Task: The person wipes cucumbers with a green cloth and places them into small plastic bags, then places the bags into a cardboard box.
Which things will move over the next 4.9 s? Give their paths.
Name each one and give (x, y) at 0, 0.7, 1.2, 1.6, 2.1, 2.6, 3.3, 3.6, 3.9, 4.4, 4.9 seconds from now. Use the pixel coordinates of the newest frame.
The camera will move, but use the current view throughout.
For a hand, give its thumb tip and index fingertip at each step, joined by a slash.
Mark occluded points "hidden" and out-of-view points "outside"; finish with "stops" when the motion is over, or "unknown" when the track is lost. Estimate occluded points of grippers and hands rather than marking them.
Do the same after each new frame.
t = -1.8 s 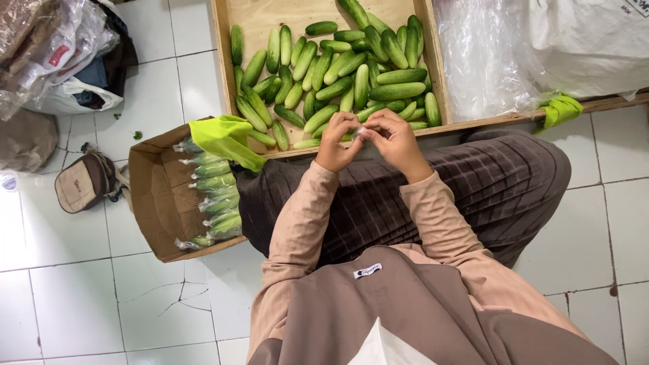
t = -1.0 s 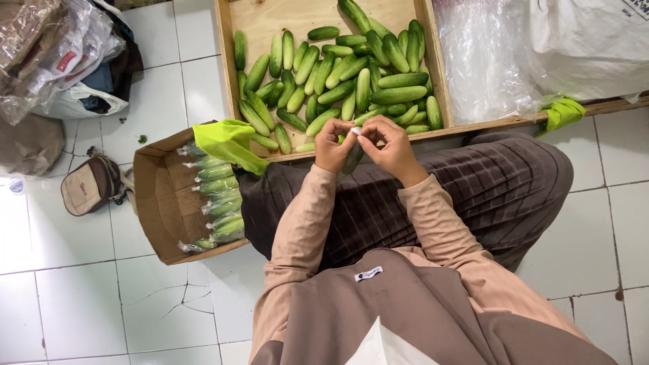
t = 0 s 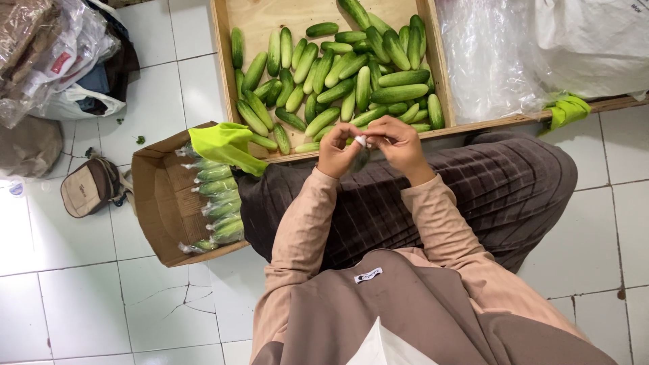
cucumber in knotted clear bag: (360, 156) (374, 154) (342, 141) (247, 187) (189, 225) (197, 234) stops
lime green cloth: (224, 145) (224, 145) (224, 145) (224, 145) (224, 145) (224, 145) (224, 145) (221, 155) (232, 149) (386, 170) (390, 159)
left hand: (363, 139)/(359, 133) (380, 141)/(379, 123) (320, 121)/(319, 112) (227, 189)/(218, 183) (205, 247)/(185, 254) (207, 247)/(187, 253) (205, 253)/(186, 260) (208, 246)/(187, 257) (206, 228)/(195, 229) (324, 126)/(324, 119) (337, 139)/(326, 131)
right hand: (364, 135)/(362, 132) (384, 116)/(384, 123) (358, 141)/(344, 135) (251, 201)/(251, 177) (199, 227)/(195, 214) (205, 231)/(208, 228) (179, 181)/(151, 176) (210, 148)/(191, 141) (235, 149)/(244, 147) (386, 136)/(399, 141) (395, 123)/(406, 130)

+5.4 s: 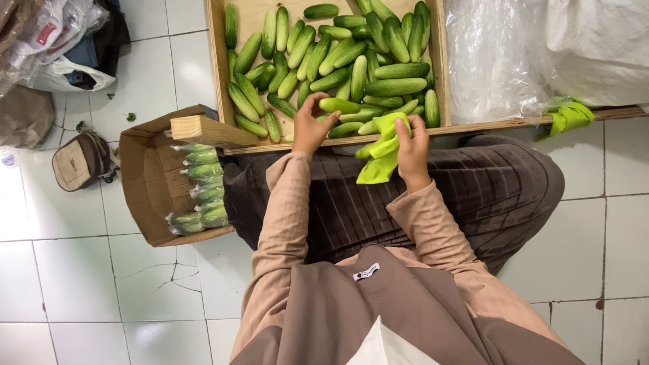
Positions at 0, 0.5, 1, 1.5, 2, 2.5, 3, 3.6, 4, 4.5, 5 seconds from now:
lime green cloth: (382, 150) (344, 135) (362, 131) (362, 138) (359, 137) (355, 142) (362, 143) (354, 142) (351, 141) (357, 154) (350, 152)
light green cucumber: (339, 105) (342, 114) (346, 132) (348, 132) (334, 138) (338, 135) (347, 135) (346, 131) (344, 131) (344, 130) (327, 127)
left hand: (338, 113)/(325, 94) (327, 119)/(340, 108) (325, 142)/(345, 109) (332, 145)/(350, 114) (318, 125)/(330, 122) (327, 137)/(342, 135) (337, 132)/(345, 129) (338, 133)/(348, 130) (331, 138)/(345, 122) (343, 130)/(348, 117) (333, 123)/(322, 117)
right hand: (402, 119)/(401, 128) (346, 137)/(340, 140) (342, 136)/(358, 122) (378, 113)/(365, 126) (368, 132)/(348, 131) (346, 145)/(347, 129) (382, 129)/(365, 133) (355, 135)/(347, 129) (346, 136)/(340, 128) (354, 133)/(340, 132) (343, 140)/(336, 127)

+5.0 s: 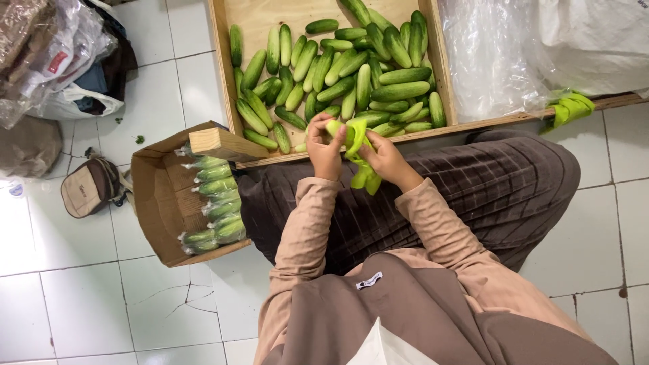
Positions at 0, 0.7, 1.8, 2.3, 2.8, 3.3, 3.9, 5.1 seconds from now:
lime green cloth: (361, 156) (363, 160) (363, 160) (366, 154) (369, 155) (364, 158) (342, 164) (212, 141)
light green cucumber: (340, 131) (342, 129) (356, 133) (361, 134) (364, 131) (351, 129) (288, 140) (175, 175)
left hand: (345, 126)/(334, 122) (336, 121)/(330, 116) (348, 129)/(357, 115) (361, 136)/(366, 118) (363, 134)/(366, 113) (346, 129)/(356, 117) (265, 129)/(274, 123) (170, 160)/(172, 161)
right hand: (357, 143)/(349, 131) (367, 138)/(354, 132) (369, 140)/(357, 144) (377, 128)/(361, 136) (377, 119)/(363, 136) (360, 124)/(348, 136) (322, 141)/(332, 157) (214, 134)/(212, 107)

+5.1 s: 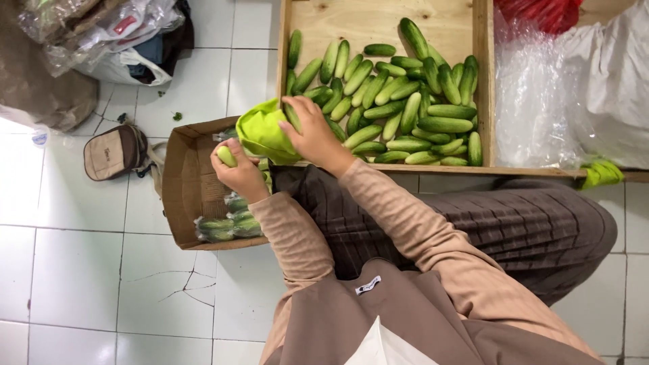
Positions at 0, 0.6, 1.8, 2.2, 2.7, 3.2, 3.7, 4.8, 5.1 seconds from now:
light green cucumber: (228, 156) (451, 153) (497, 157) (503, 155) (512, 156) (527, 157) (530, 156) (521, 159) (504, 155)
small clear plastic bag: hidden hidden hidden hidden (520, 126) (516, 125) (493, 124) (473, 153) (458, 141)
left hand: (229, 140)/(228, 142) (444, 129)/(454, 129) (501, 160)/(499, 148) (520, 162)/(511, 161) (512, 135)/(506, 132) (508, 138)/(496, 141) (482, 139)/(472, 140) (450, 193)/(455, 161) (441, 166)/(424, 161)
right hand: (279, 125)/(283, 99) (440, 158)/(445, 139) (494, 160)/(495, 150) (498, 159)/(501, 148) (507, 158)/(511, 148) (522, 156)/(527, 149) (528, 153)/(530, 147) (494, 155)/(513, 148) (476, 153)/(497, 143)

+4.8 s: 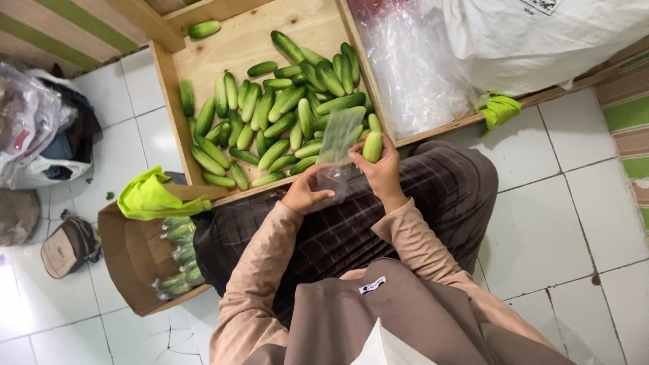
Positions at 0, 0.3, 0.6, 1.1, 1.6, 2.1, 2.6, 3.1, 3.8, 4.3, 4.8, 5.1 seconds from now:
light green cucumber: (373, 147) (352, 152) (328, 164) (307, 166) (282, 190) (284, 171) (272, 187) (274, 190) (283, 190) (300, 211) (286, 224) (293, 219)
small clear plastic bag: (338, 154) (318, 149) (298, 168) (283, 173) (283, 177) (281, 174) (272, 186) (277, 178) (287, 178) (288, 181) (293, 190) (306, 179)
left hand: (338, 194)/(333, 163) (320, 173)/(305, 173) (310, 174)/(303, 167) (289, 174)/(278, 170) (288, 177)/(278, 173) (302, 183)/(292, 164) (266, 177)/(281, 164) (302, 182)/(299, 186) (308, 184)/(299, 191) (290, 176)/(299, 194) (303, 184)/(305, 202) (304, 184)/(305, 201)
right hand: (349, 152)/(363, 140) (329, 158)/(342, 143) (309, 172)/(316, 156) (304, 184)/(298, 151) (285, 196)/(275, 180) (274, 176)/(269, 157) (264, 170)/(257, 167) (265, 162)/(264, 164) (273, 167)/(277, 168) (279, 189)/(278, 146) (273, 170)/(283, 176) (303, 143)/(302, 140)

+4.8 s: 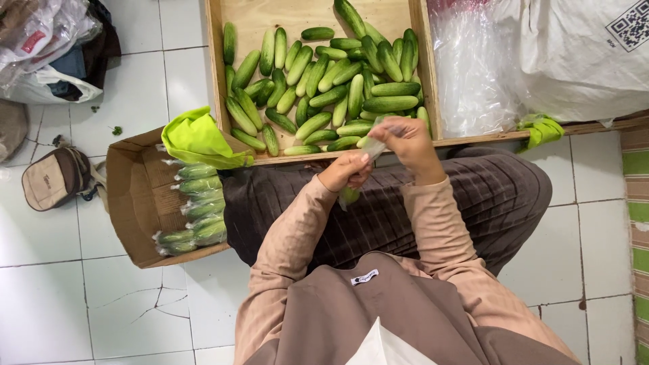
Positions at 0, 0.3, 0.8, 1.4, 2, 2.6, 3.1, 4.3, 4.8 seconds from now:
light green cucumber: (350, 191) (343, 190) hidden hidden hidden (408, 163) (354, 153) (362, 163) (362, 160)
small clear plastic bag: (365, 158) (367, 151) (368, 166) (372, 162) (408, 147) (405, 161) (353, 144) (360, 155) (361, 154)
left hand: (367, 155)/(362, 174) (364, 157)/(359, 174) (374, 171)/(366, 173) (360, 164)/(354, 171) (414, 162)/(406, 159) (384, 125)/(383, 132) (356, 136)/(347, 140) (367, 155)/(362, 150) (366, 156)/(362, 153)
right hand: (366, 130)/(373, 140) (409, 108)/(402, 106) (387, 164)/(375, 154) (401, 161)/(393, 165) (393, 142)/(389, 138) (393, 151)/(394, 155) (354, 145)/(353, 141) (365, 146)/(364, 151) (366, 152)/(360, 139)

